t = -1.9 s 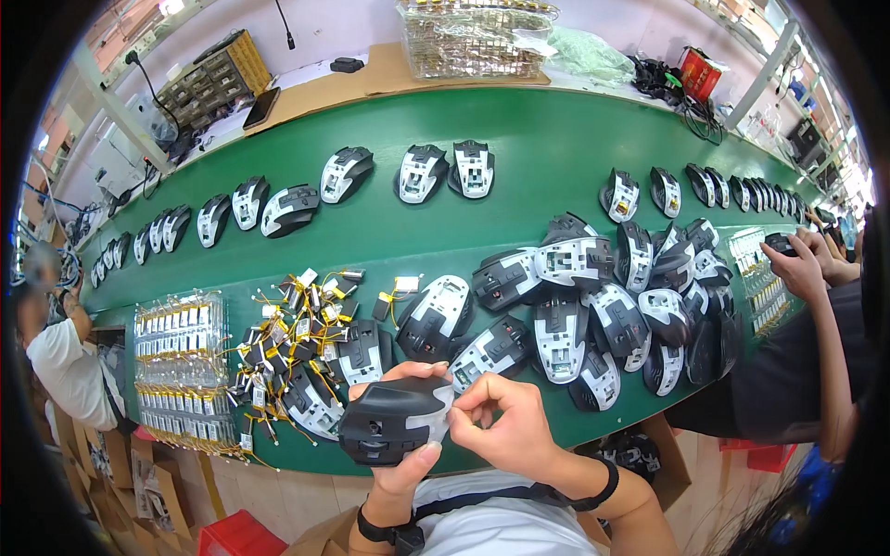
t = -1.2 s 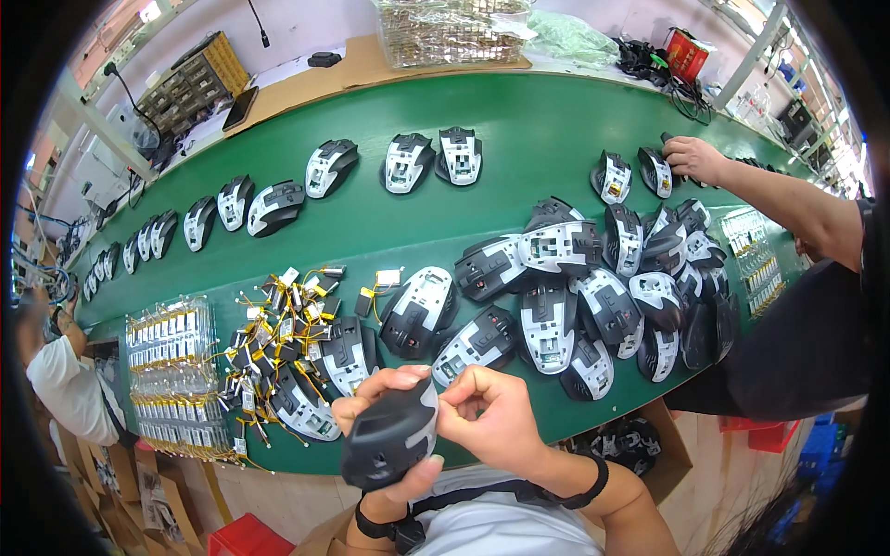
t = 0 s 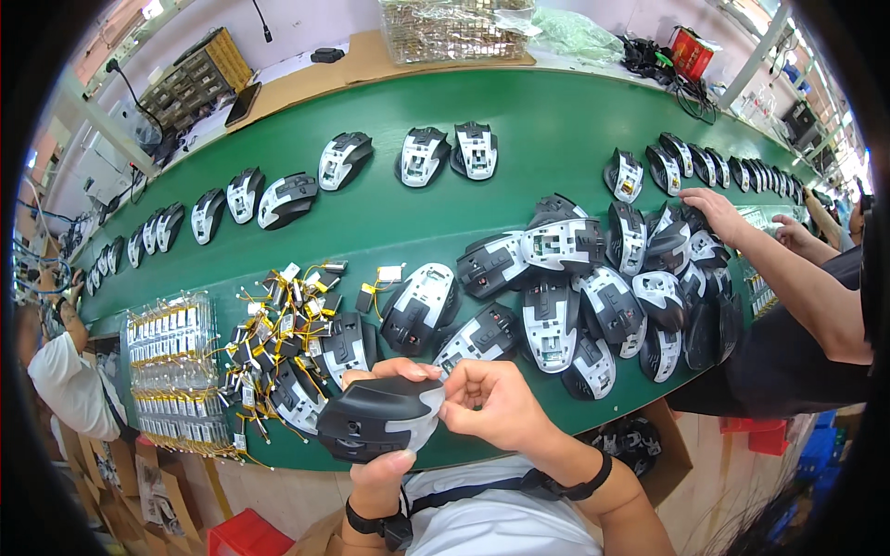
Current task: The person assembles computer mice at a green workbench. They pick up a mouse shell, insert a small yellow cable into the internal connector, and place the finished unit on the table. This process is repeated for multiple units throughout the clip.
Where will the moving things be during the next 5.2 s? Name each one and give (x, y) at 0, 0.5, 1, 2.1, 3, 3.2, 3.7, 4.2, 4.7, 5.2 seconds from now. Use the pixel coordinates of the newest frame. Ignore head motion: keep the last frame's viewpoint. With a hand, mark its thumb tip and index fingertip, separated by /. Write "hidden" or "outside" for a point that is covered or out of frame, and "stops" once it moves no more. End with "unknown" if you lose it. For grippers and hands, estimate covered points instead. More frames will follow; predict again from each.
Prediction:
black and silver mouse shell: (381, 417) (363, 375) (398, 369) (412, 372) (405, 367) (412, 372) (412, 368) (381, 370) (406, 360) (551, 160)
black and silver mouse shell: (474, 150) (474, 150) (474, 150) (474, 150) (474, 150) (474, 150) (474, 150) (474, 150) (474, 150) (520, 153)
small battery with yellow cable: hidden (494, 419) (500, 382) (463, 384) (448, 402) (452, 403) (440, 395) (423, 384) (439, 379) (557, 189)
left hand: (410, 456)/(379, 385) (365, 396)/(378, 333) (394, 371)/(413, 328) (351, 352)/(415, 326) (355, 352)/(414, 321) (379, 361)/(433, 335) (360, 346)/(422, 317) (325, 372)/(384, 322) (341, 344)/(403, 312) (548, 128)/(536, 139)
right hand: (437, 409)/(445, 404) (469, 427)/(464, 401) (482, 410)/(483, 375) (481, 404)/(461, 391) (468, 413)/(455, 404) (458, 409)/(473, 389) (496, 416)/(471, 400) (441, 405)/(443, 391) (469, 407)/(453, 384) (446, 434)/(443, 425)

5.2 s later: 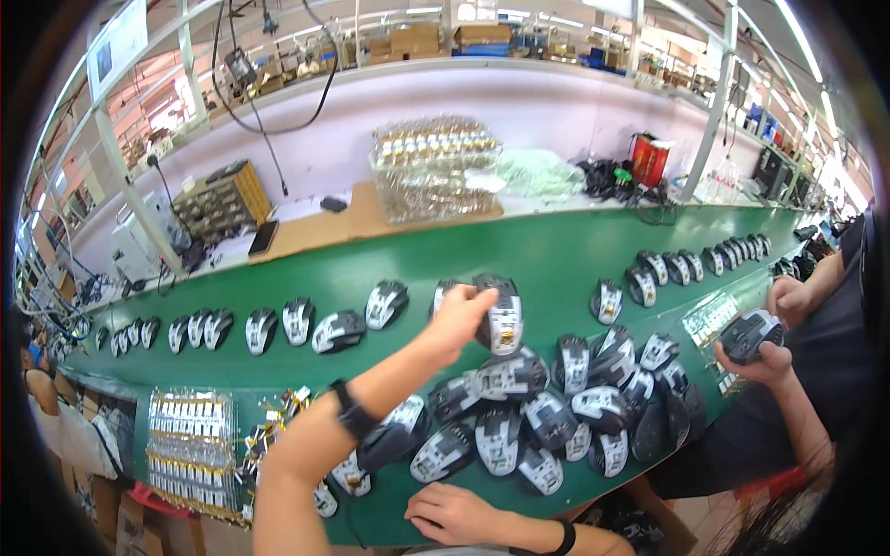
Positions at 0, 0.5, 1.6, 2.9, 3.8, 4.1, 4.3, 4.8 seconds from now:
black and silver mouse shell: (499, 314) (546, 302) stops
black and silver mouse shell: (483, 305) (499, 303) (316, 491) (358, 462) (382, 463) (387, 468) stops
small battery with yellow cable: (508, 335) (552, 308) stops
small battery with yellow cable: (358, 418) (358, 418) (358, 418) (423, 493) (460, 492) hidden hidden hidden
left hand: (497, 288)/(493, 295) (518, 279)/(482, 267) (283, 481)/(317, 463) (347, 473)/(358, 436) (352, 462)/(373, 424) (356, 458)/(383, 430) (352, 456)/(385, 434) (356, 454)/(395, 438)
right hand: (420, 521)/(418, 514) (434, 519)/(433, 514) (403, 397)/(422, 389) (421, 487)/(414, 474) (435, 495)/(438, 487) (438, 496)/(430, 484) (437, 500)/(428, 486) (437, 500)/(429, 491)

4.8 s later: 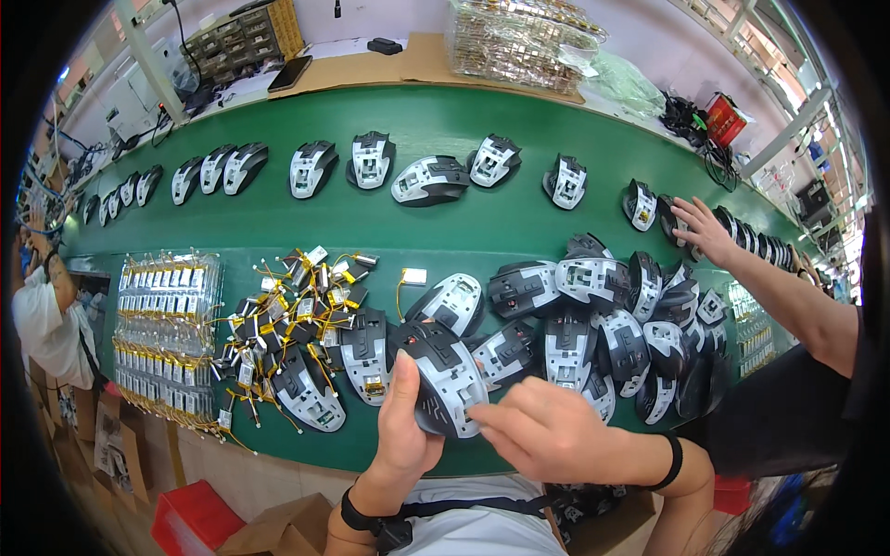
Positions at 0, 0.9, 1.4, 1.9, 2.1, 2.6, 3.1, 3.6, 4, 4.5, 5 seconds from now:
black and silver mouse shell: (438, 378) (443, 378) (444, 374) (440, 373) (442, 372) (440, 374) (456, 382) (456, 373) (427, 366) (456, 372) (456, 364)
small battery with yellow cable: hidden (538, 402) (507, 394) (480, 399) (476, 417) (471, 412) (485, 421) (481, 408) (454, 387) (483, 405) (482, 396)
left hand: (391, 353)/(445, 334) (384, 357)/(442, 328) (385, 351)/(446, 327) (384, 349)/(447, 331) (384, 346)/(454, 334) (383, 351)/(449, 335) (407, 358)/(470, 343) (399, 346)/(463, 332) (369, 353)/(433, 329) (393, 349)/(464, 331) (395, 338)/(458, 320)
right hand: (497, 429)/(493, 418) (507, 423)/(508, 379) (473, 405)/(495, 356) (475, 423)/(482, 379) (473, 433)/(478, 403) (482, 430)/(487, 410) (486, 421)/(498, 410) (511, 424)/(504, 409) (466, 423)/(468, 402) (503, 428)/(487, 421) (500, 426)/(491, 402)

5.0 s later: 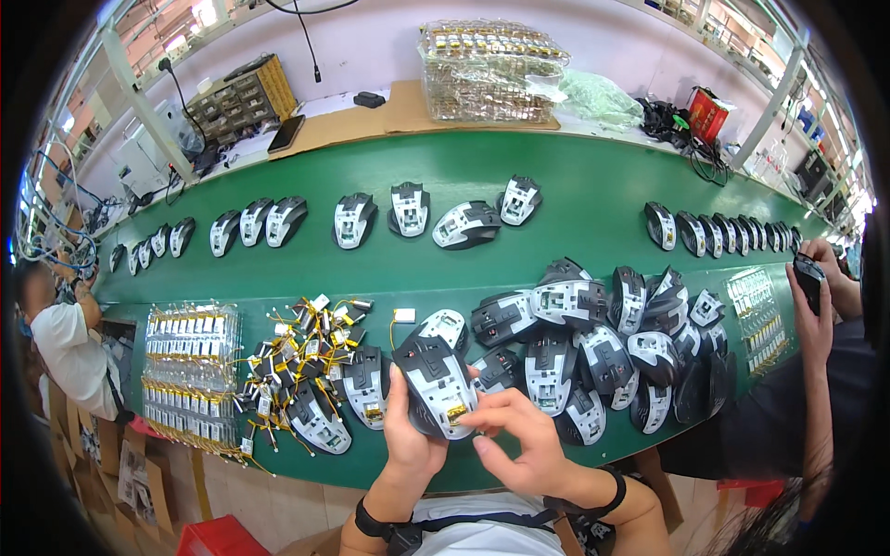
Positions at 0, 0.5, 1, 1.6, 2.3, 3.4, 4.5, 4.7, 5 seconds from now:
black and silver mouse shell: (435, 386) (557, 221) (588, 226) stops
black and silver mouse shell: (519, 200) (519, 200) (534, 192) (284, 251) (338, 419) (363, 400) (393, 412) (405, 414) (423, 408)
small battery with yellow cable: (456, 413) (567, 244) (592, 238) stops
small battery with yellow cable: (403, 316) (403, 316) (403, 316) (403, 316) hidden (452, 416) hidden hidden hidden
left hand: (384, 367)/(439, 348) (567, 213)/(551, 213) (552, 198)/(513, 177) (260, 234)/(303, 215) (309, 413)/(344, 392) (354, 420)/(388, 368) (343, 397)/(411, 366) (355, 398)/(419, 366) (377, 392)/(438, 366)
right hand: (481, 441)/(468, 419) (439, 462)/(434, 453) (460, 467)/(462, 455) (426, 392)/(422, 385) (406, 335)/(406, 332) (444, 416)/(449, 408) (455, 457)/(441, 442) (463, 462)/(451, 447) (473, 455)/(469, 450)

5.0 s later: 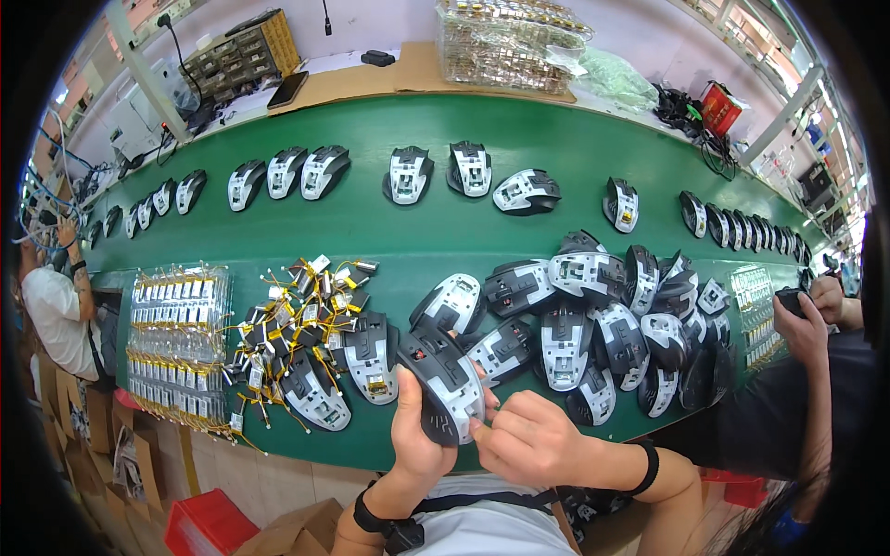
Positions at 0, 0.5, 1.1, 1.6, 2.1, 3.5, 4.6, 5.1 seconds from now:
black and silver mouse shell: (442, 385) (434, 386) (426, 383) (421, 380) (445, 388) (413, 371) (423, 355) (506, 188)
small battery with yellow cable: hidden (488, 445) (465, 414) (456, 406) (471, 422) (450, 398) (451, 382) (508, 205)
left hand: (388, 366)/(454, 338) (378, 363)/(451, 333) (375, 357)/(443, 334) (364, 358)/(431, 330) (389, 358)/(455, 335) (355, 361)/(424, 325) (368, 326)/(442, 310) (512, 164)/(510, 172)
right hand: (487, 436)/(486, 430) (495, 445)/(483, 425) (479, 413)/(474, 381) (464, 420)/(467, 397) (475, 425)/(487, 411) (462, 417)/(467, 406) (497, 418)/(487, 397) (478, 440)/(474, 432)

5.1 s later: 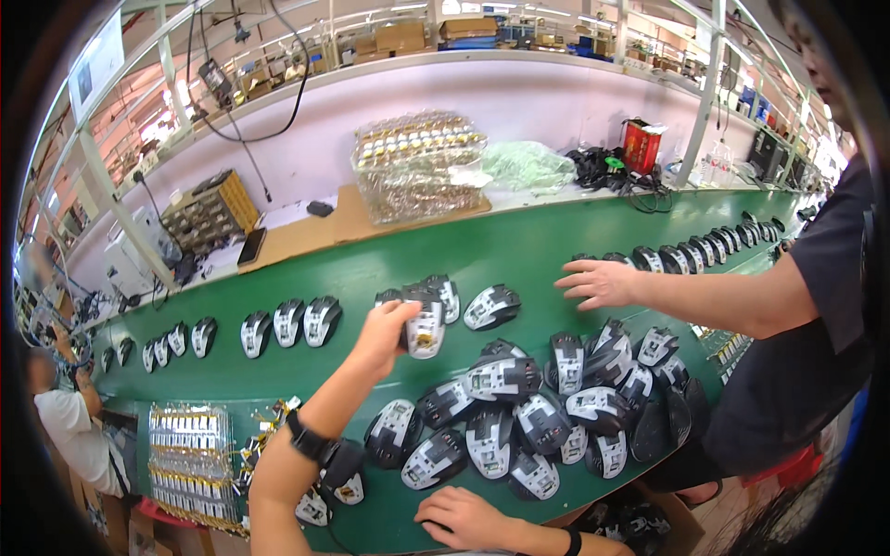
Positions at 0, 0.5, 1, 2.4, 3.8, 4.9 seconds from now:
black and silver mouse shell: (423, 322) (438, 285) (472, 277) (524, 291) stops
black and silver mouse shell: (444, 295) (444, 295) (444, 295) (259, 506) (341, 496) (325, 466)
small battery with yellow cable: (424, 338) (438, 299) (484, 287) (523, 303) stops
left hand: (419, 304)/(424, 308) (439, 267)/(433, 270) (479, 268)/(457, 262) (221, 516)/(227, 464) (329, 513)/(319, 457) (402, 537)/(334, 402)
right hand: (435, 525)/(429, 518) (438, 529)/(439, 523) (440, 525)/(440, 520) (329, 417)/(325, 413) (386, 489)/(390, 484) (390, 465)/(387, 461)

